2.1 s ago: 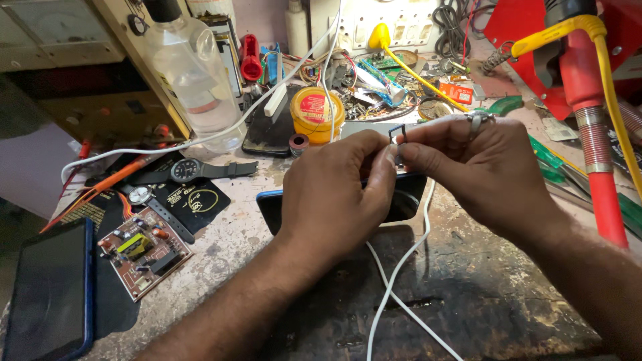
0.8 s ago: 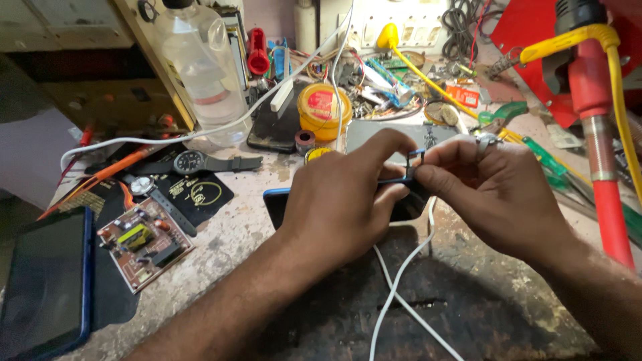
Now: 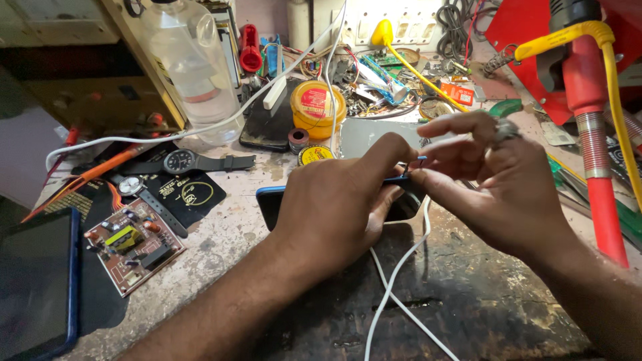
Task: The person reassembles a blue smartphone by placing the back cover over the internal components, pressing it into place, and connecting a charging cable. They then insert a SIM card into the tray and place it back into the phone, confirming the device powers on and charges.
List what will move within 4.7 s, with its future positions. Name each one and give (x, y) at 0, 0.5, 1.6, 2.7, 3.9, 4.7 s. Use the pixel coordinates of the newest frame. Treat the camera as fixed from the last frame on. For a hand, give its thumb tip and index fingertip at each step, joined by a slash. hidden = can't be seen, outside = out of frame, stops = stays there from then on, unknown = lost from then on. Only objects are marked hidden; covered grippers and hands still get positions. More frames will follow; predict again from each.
blue smartphone: (339, 202) (342, 203) (346, 209) (340, 191) (378, 164) (407, 134)
left hand: (402, 192)/(404, 155) (399, 196)/(406, 139) (399, 215)/(359, 207) (393, 190)/(368, 193) (382, 178)/(384, 141) (350, 137)/(357, 110)
right hand: (419, 178)/(426, 147) (425, 181)/(429, 165) (438, 192)/(432, 178) (434, 193)/(424, 177) (413, 189)/(405, 167) (445, 155)/(445, 133)

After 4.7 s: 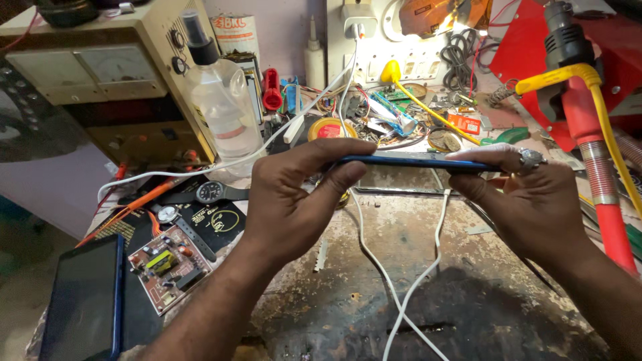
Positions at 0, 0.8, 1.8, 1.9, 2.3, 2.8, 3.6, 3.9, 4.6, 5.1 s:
blue smartphone: (416, 163) (412, 165) (355, 147) (363, 155) (384, 163) (343, 202) (345, 207) (330, 207) (326, 215) (347, 224)
white charging cable: (421, 278) (421, 278) (468, 272) (478, 272) (494, 291) (489, 290) (512, 329) (517, 328) (507, 327) (495, 314)
left hand: (362, 168)/(369, 144) (351, 184)/(355, 163) (314, 145)/(303, 125) (326, 148)/(312, 121) (352, 156)/(306, 100) (372, 220)/(399, 138) (373, 232)/(406, 152) (371, 211)/(406, 164) (386, 220)/(403, 173) (401, 243)/(437, 201)
right hand: (455, 182)/(454, 161) (468, 184)/(464, 153) (467, 164)/(470, 131) (476, 158)/(464, 131) (456, 168)/(463, 167) (470, 195)/(453, 169) (442, 230)/(440, 216) (432, 228)/(425, 222) (431, 233)/(424, 227) (435, 241)/(406, 183)

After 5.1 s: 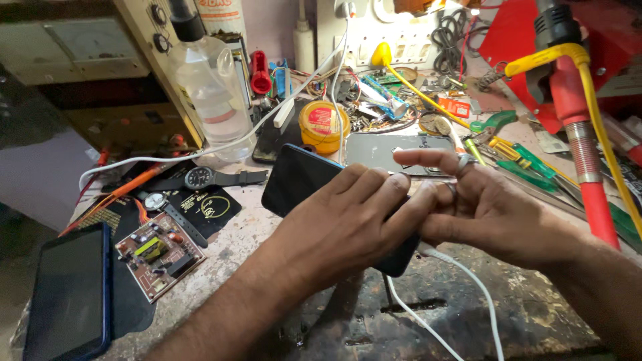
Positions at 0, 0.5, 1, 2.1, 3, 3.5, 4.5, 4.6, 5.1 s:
blue smartphone: (339, 209) (366, 187) (276, 173) (291, 200) (346, 218) (374, 254) (347, 216) (347, 217) (345, 197)
white charging cable: (483, 291) (445, 317) (292, 329) (297, 337) (382, 341) outside (384, 311) stops
long thin white cable: (395, 297) (395, 297) (363, 229) (374, 237) (462, 123) (411, 243) stops
left hand: (393, 225)/(428, 182) (296, 99)/(297, 118) (256, 96)/(260, 94) (281, 124)/(288, 122) (327, 144)/(332, 143) (353, 194)/(340, 184) (300, 156)/(299, 142) (308, 168)/(299, 144) (301, 146)/(282, 124)
right hand: (426, 223)/(397, 167) (428, 226)/(410, 191) (386, 283)/(380, 266) (417, 199)/(416, 183) (548, 143)/(560, 162) (378, 331)/(393, 225) (346, 296)/(372, 199) (343, 296)/(371, 191) (386, 224)/(399, 190)

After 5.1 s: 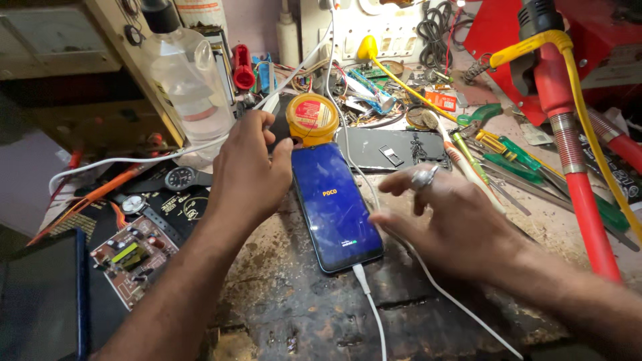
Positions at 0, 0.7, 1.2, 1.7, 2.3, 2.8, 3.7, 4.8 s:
black tweezers: (488, 213) (488, 213) (489, 212) (482, 206) (504, 193) hidden hidden hidden
left hand: (287, 143)/(268, 121) (391, 227)/(385, 220) (379, 209)/(370, 203) (377, 209)/(372, 200) (379, 210)/(372, 199) (379, 212)/(372, 199) (379, 215)/(371, 205) (390, 212)/(377, 203)
right hand: (376, 220)/(388, 186) (472, 157)/(472, 146) (466, 211)/(486, 209) (465, 207)/(478, 205) (494, 143)/(504, 147) (484, 154)/(505, 159) (485, 157)/(493, 156) (493, 158)/(505, 158)

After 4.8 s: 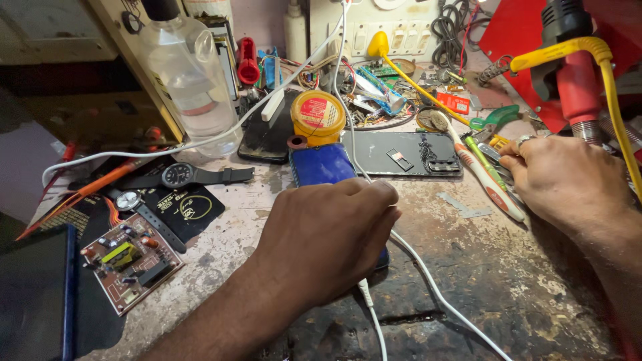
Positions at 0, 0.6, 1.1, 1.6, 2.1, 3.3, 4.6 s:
blue smartphone: (336, 204) (336, 204) (336, 204) (336, 204) (336, 204) (335, 205) (343, 168)
white charging cable: (375, 321) (375, 321) (375, 321) (375, 321) (375, 321) (375, 321) (386, 294)
left hand: (396, 219)/(383, 208) (392, 222)/(380, 210) (389, 221)/(379, 210) (388, 216)/(377, 206) (384, 214)/(372, 204) (386, 219)/(370, 218) (343, 185)/(306, 109)
right hand: (504, 164)/(516, 164) (499, 164)/(512, 164) (498, 165)/(505, 165) (499, 161)/(514, 162) (500, 159)/(511, 159) (462, 172)/(464, 160) (379, 249)/(369, 179)

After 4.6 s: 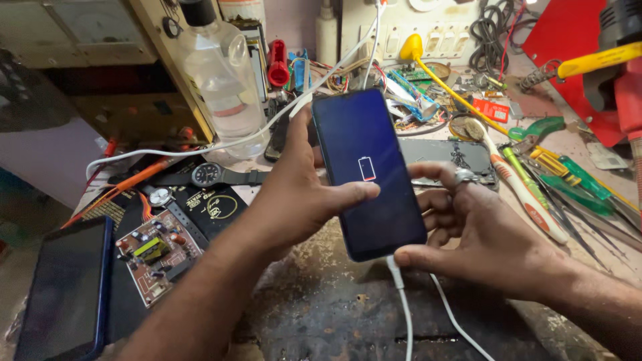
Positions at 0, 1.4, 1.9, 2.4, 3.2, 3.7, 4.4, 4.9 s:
blue smartphone: (368, 174) (383, 155) (377, 163) (318, 183) (287, 161) (306, 177) (337, 231) (330, 254)
white charging cable: (407, 311) (405, 304) (405, 296) (345, 314) (320, 317) (325, 324) (358, 350) (361, 355)
left hand: (368, 191)/(333, 113) (373, 173)/(373, 124) (369, 148)/(375, 123) (270, 102)/(296, 106) (247, 90)/(254, 76) (274, 104)/(284, 92) (306, 163)/(318, 155) (312, 195)/(295, 186)
right hand: (402, 260)/(395, 186) (411, 254)/(418, 155) (408, 258)/(404, 166) (396, 249)/(376, 210) (382, 270)/(358, 255) (407, 233)/(393, 213) (428, 176)/(426, 176) (390, 194)/(389, 185)

